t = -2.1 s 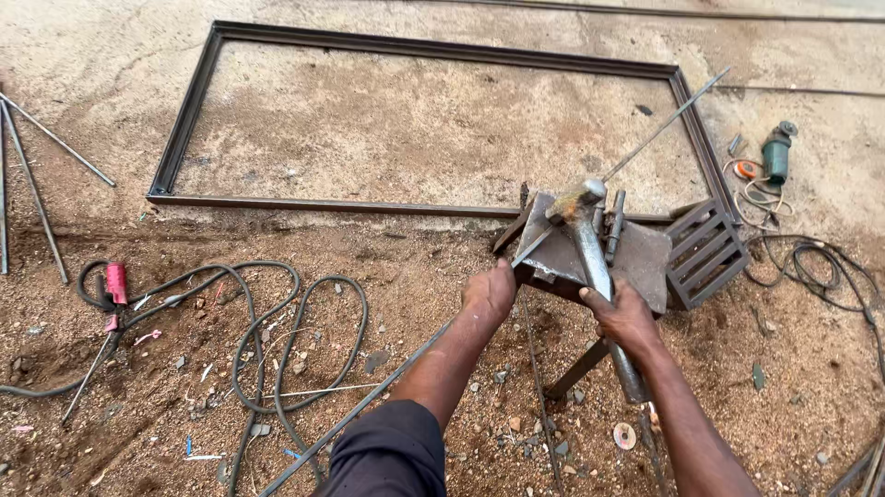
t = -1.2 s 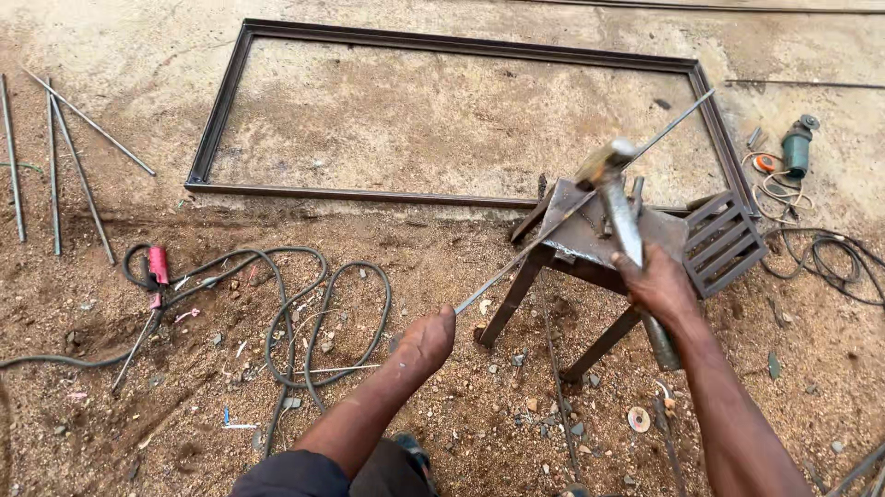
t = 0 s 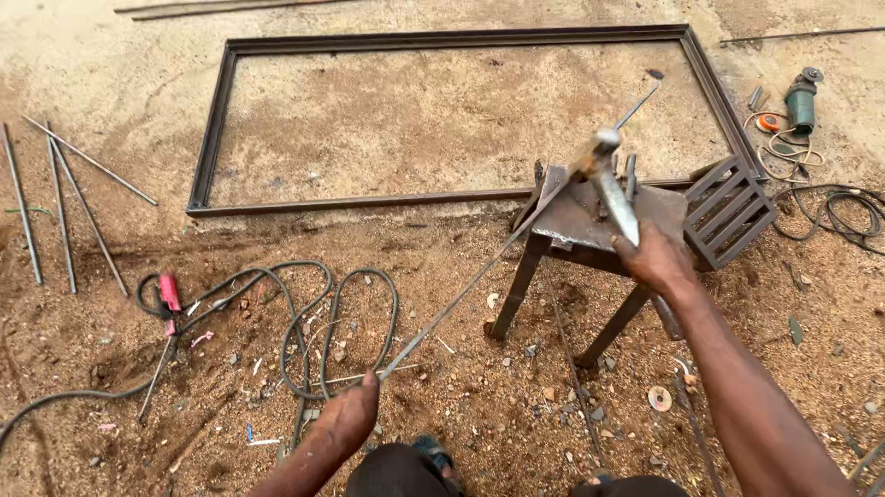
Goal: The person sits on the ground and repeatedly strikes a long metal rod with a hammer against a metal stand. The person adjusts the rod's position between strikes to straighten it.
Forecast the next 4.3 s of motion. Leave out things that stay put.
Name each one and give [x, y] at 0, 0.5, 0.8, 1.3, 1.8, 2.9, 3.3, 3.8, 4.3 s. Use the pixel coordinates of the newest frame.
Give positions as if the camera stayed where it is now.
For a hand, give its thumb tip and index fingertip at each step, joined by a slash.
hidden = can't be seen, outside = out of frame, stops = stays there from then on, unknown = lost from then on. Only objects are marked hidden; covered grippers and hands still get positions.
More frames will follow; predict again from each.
long thin metal rod: [491, 262] [530, 231] [548, 212] [548, 214] [543, 206] [539, 209] [547, 270] [577, 326] [563, 340]
metal-handled hammer: [619, 210] [624, 300] [620, 300] [652, 243] [639, 187] [619, 278] [638, 267] [642, 255] [630, 250]
left hand: [364, 369]/[373, 396] [462, 299]/[453, 318] [458, 307]/[458, 329] [430, 346]/[434, 338] [439, 326]/[447, 302] [462, 287]/[457, 280] [494, 341]/[482, 321] [546, 402]/[556, 359] outside
right hand: [614, 243]/[632, 230] [605, 319]/[609, 322] [606, 314]/[605, 319] [640, 290]/[658, 276] [620, 238]/[636, 231] [605, 290]/[596, 301] [630, 274]/[610, 287] [635, 246]/[633, 258] [595, 277]/[570, 281]

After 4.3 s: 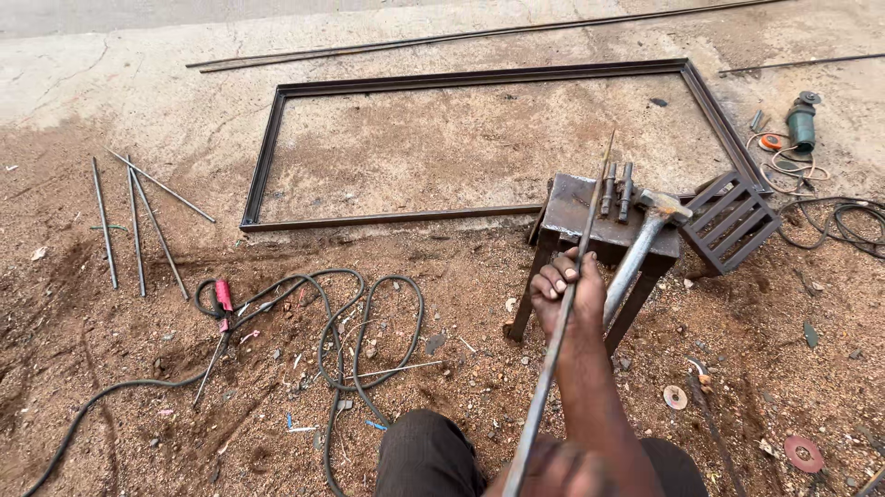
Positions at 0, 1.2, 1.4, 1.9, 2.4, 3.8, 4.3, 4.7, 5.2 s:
long thin metal rod: [568, 297] [536, 317] [539, 314] [541, 311] [536, 308] [556, 235] [568, 227] [568, 221] [563, 219]
metal-handled hammer: [640, 248] [640, 248] [640, 248] [640, 248] [640, 248] [640, 248] [658, 244] [664, 283] [655, 225]
left hand: [562, 463]/[561, 434] [506, 444]/[498, 424] [510, 455]/[514, 429] [523, 457]/[516, 431] [511, 458]/[510, 436] [530, 291]/[528, 301] [532, 291]/[530, 312] [522, 269]/[523, 291] [501, 290]/[501, 312]
right hand: [595, 253]/[573, 254] [569, 252]/[558, 255] [571, 253]/[550, 250] [574, 250]/[552, 250] [568, 252]/[550, 249] [505, 344]/[488, 358] [647, 255]/[633, 265] [650, 303]/[647, 306] [636, 265]/[653, 251]

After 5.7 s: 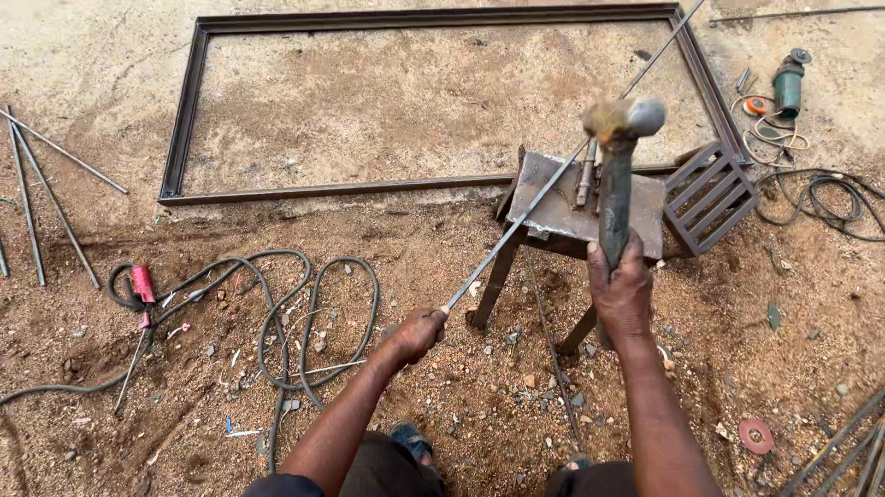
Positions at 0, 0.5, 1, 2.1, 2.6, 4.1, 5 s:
long thin metal rod: [532, 206] [533, 198] [473, 265] [528, 408] [528, 441] [513, 434] [587, 309]
metal-handled hammer: [615, 200] [624, 268] [616, 278] stops
left hand: [440, 314]/[436, 336] [432, 306]/[429, 330] [363, 359]/[347, 374] [506, 435]/[520, 429] [590, 478]/[574, 473] [556, 450]/[546, 465] [393, 431]/[397, 439]
right hand: [595, 246]/[611, 234] [607, 280]/[595, 285] [567, 275]/[610, 254] outside outside outside [577, 321]/[505, 351]

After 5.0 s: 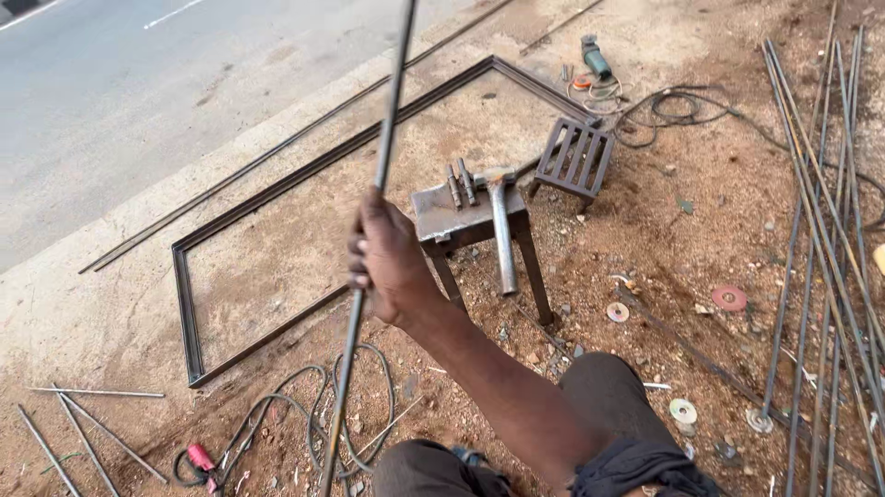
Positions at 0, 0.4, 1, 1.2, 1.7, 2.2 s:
long thin metal rod: [379, 186] [442, 241] [434, 237] [436, 251] [427, 244] [434, 232]
left hand: [381, 366]/[390, 375] [395, 411]/[400, 419] [420, 402]/[425, 406] [436, 375]/[445, 372] [427, 308]/[447, 303] [421, 278]/[458, 273]
right hand: [375, 192]/[360, 229] [429, 274]/[423, 291] [429, 302]/[417, 308] [445, 267]/[433, 272] [452, 223]/[429, 233] [456, 212]/[438, 214]

